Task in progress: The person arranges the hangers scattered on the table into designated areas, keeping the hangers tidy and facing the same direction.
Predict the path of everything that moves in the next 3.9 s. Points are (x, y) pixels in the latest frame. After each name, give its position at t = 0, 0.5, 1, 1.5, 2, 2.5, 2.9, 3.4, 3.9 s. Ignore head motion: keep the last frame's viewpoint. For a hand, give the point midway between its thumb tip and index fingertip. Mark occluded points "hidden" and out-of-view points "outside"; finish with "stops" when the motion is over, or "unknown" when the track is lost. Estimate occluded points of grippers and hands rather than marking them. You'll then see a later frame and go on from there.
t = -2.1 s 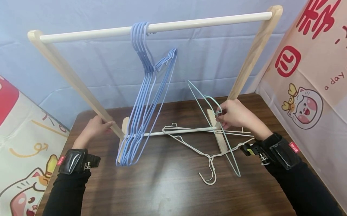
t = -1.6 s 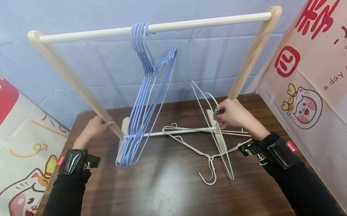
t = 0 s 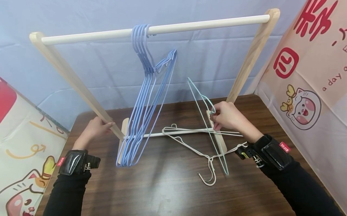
mint green hanger: (210, 122) (210, 126) (210, 126) (208, 122) (203, 118) (196, 113) (192, 106) (186, 98) (181, 93)
right hand: (216, 119) (215, 119) (214, 118) (211, 113) (205, 106) (198, 101) (195, 92) (188, 80) (182, 73)

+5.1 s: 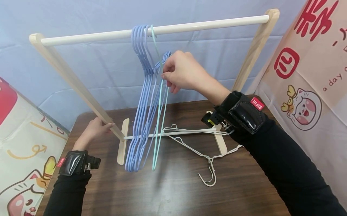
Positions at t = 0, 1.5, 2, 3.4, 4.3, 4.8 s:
right hand: (168, 79) (181, 99) (185, 112) (204, 132) (219, 156) (220, 157)

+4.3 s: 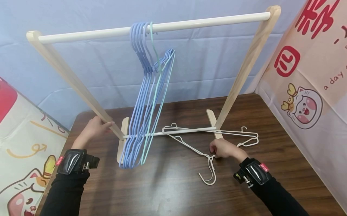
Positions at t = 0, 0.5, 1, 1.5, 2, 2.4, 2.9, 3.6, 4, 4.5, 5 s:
cream plastic hanger: (209, 146) (209, 145) (209, 145) (210, 144) (210, 144) (210, 142) (211, 139) (211, 133) (211, 131) (212, 128) (212, 127)
right hand: (219, 155) (220, 156) (221, 155) (222, 155) (221, 154) (220, 152) (223, 146) (223, 137) (224, 135) (222, 130) (219, 128)

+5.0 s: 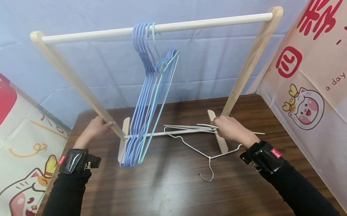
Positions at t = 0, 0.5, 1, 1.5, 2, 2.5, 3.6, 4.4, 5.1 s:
cream plastic hanger: (213, 128) (214, 125) (214, 123) (214, 123) (216, 126) (216, 127) (214, 128) (210, 121) (205, 113)
right hand: (220, 129) (224, 126) (223, 124) (223, 122) (223, 122) (222, 122) (217, 120) (213, 113) (207, 105)

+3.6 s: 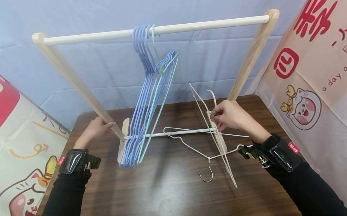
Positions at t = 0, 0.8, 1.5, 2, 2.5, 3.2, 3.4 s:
cream plastic hanger: (213, 128) (209, 121) (204, 113) (201, 106) (197, 99) (194, 93) (191, 92)
right hand: (216, 121) (212, 114) (206, 106) (203, 95) (198, 86) (195, 75) (192, 73)

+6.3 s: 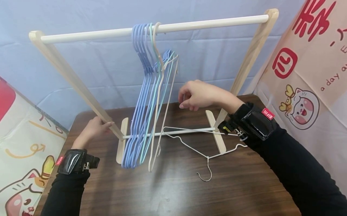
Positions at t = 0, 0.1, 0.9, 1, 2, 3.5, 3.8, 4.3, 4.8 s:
white wire hanger with metal hook: (208, 146) (208, 146) (208, 146) (208, 146) (208, 146) (209, 142) (209, 139) (209, 137) (211, 139)
right hand: (185, 106) (188, 109) (201, 131) (206, 134) (216, 154) (218, 151) (218, 146) (217, 140) (217, 137)

